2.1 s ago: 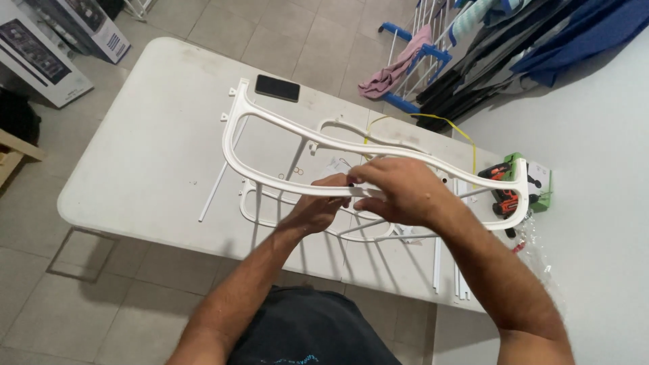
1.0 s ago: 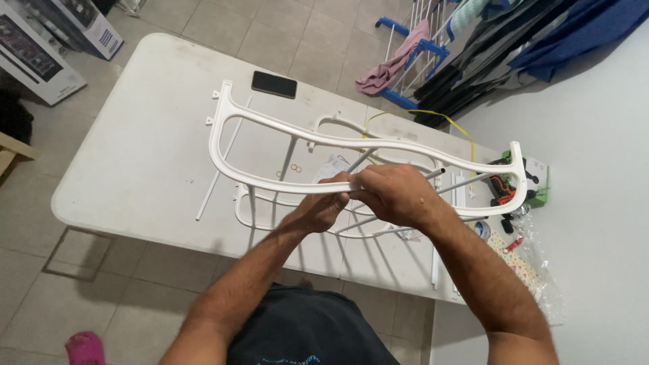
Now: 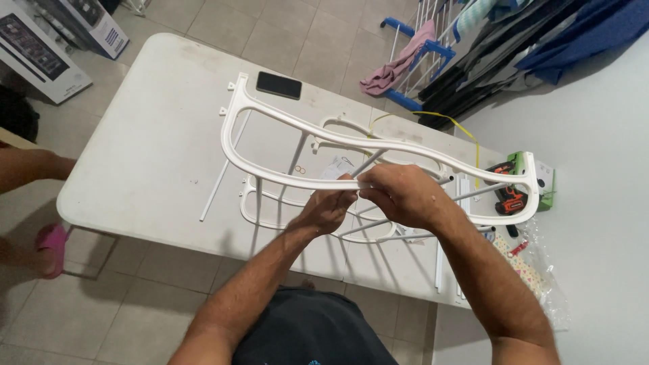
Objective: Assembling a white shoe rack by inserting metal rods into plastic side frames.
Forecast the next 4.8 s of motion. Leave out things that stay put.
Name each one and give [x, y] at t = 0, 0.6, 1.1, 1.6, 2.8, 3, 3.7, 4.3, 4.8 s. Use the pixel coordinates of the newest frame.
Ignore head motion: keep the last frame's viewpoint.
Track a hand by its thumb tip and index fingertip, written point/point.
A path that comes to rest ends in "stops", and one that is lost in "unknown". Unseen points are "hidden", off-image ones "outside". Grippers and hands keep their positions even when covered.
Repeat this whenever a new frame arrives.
white shoe rack (wavy plastic side frame with metal rods): [375, 168] [377, 168] [373, 167] [351, 164] [346, 165] [350, 165] [354, 163] [348, 159] [346, 159]
left hand: [355, 187]/[353, 194] [356, 188]/[353, 195] [352, 172]/[347, 195] [319, 197]/[309, 190] [419, 184]/[421, 194] [419, 181]/[420, 192] [430, 177]/[422, 192] [423, 179]/[420, 187] [441, 160]/[425, 189]
right hand: [364, 190]/[362, 183] [362, 190]/[362, 184] [374, 198]/[370, 179] [445, 205]/[450, 190] [435, 184]/[440, 174] stops

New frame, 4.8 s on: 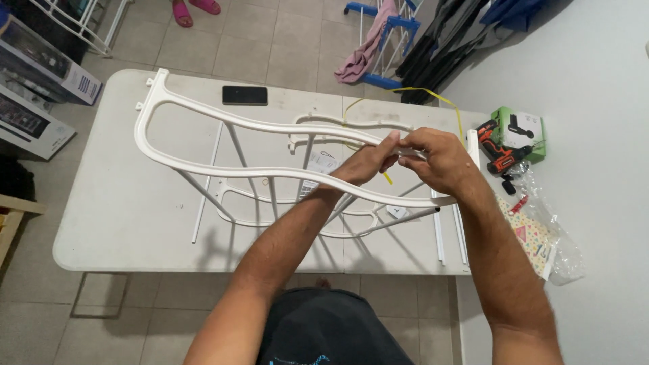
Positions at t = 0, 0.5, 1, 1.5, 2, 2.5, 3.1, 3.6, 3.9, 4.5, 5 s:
white shoe rack (wavy plastic side frame with metal rods): [309, 153] [309, 153] [313, 150] [321, 149] [318, 149] [319, 150] [323, 156] [326, 155] [322, 157] [322, 156] [320, 152]
left hand: [399, 135]/[393, 166] [390, 143]/[396, 144] [359, 194]/[366, 204] [363, 187]/[368, 203] [366, 181]/[366, 195] [313, 129]/[321, 130] [320, 123]/[327, 131] [264, 199]/[260, 197] [265, 170]/[289, 182] [281, 165]/[292, 155] [234, 101]/[260, 118]
right hand: [401, 159]/[400, 147] [401, 158]/[410, 148] [403, 156]/[412, 146] [405, 157]/[412, 147] [404, 156]/[412, 146] [405, 159]/[413, 148] [404, 159]/[413, 150] [407, 160]/[415, 152] stops

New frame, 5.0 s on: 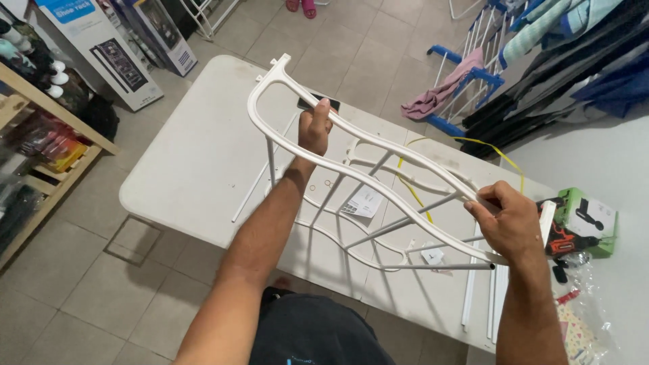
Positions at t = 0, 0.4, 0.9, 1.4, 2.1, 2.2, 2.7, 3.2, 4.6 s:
white shoe rack (wavy plastic side frame with metal rods): [383, 168] [381, 167] [384, 165] [384, 167] [384, 166] [371, 166] [384, 169] [395, 179] [384, 168]
left hand: [323, 100]/[338, 121] [324, 103]/[336, 110] [253, 137]/[261, 132] [270, 124]/[286, 129] [243, 224]/[255, 237] [327, 262]/[330, 263] [484, 271]/[486, 252] [486, 261]/[486, 263] [483, 243]/[493, 230]
right hand: [468, 203]/[480, 200] [467, 201]/[479, 198] [470, 199]/[481, 196] [470, 202]/[480, 200] [472, 199]/[484, 196] [479, 196]/[491, 197] [506, 269]/[511, 256] [505, 263]/[505, 254] [537, 226]/[533, 201]

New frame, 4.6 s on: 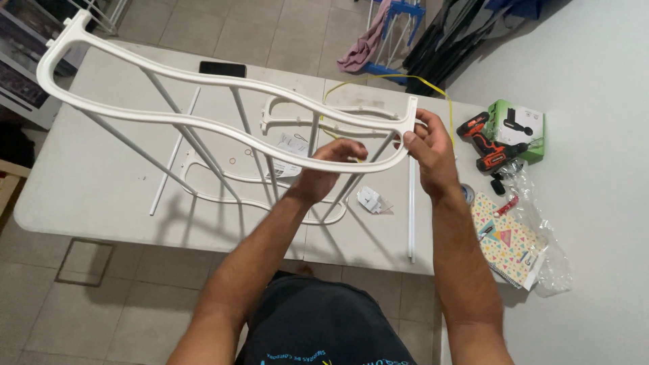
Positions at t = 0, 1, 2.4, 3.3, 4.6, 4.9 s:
left hand: [351, 166]/[366, 151] [403, 138]/[404, 153] [413, 124]/[416, 141] [352, 152]/[361, 142] [397, 140]/[394, 151] [410, 126]/[420, 131]
right hand: [406, 135]/[410, 113] [413, 129]/[415, 103] [421, 125]/[436, 107] [427, 125]/[396, 112] [407, 105]/[395, 104] [417, 104]/[405, 100]

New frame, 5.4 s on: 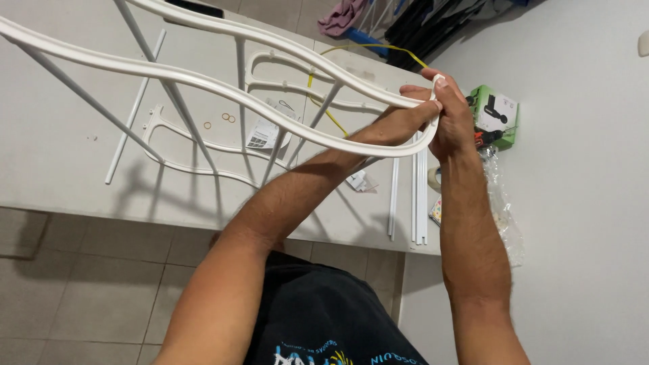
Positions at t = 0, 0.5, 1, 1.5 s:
white shoe rack (wavy plastic side frame with metal rods): [235, 67] [233, 68] [246, 73] [255, 72]
left hand: [442, 108]/[444, 119] [380, 138]/[384, 123] [209, 171]/[210, 164] [109, 102]/[124, 99]
right hand: [440, 81]/[427, 72] [439, 81]/[432, 71] [362, 115]/[371, 78] [359, 123]/[369, 84]

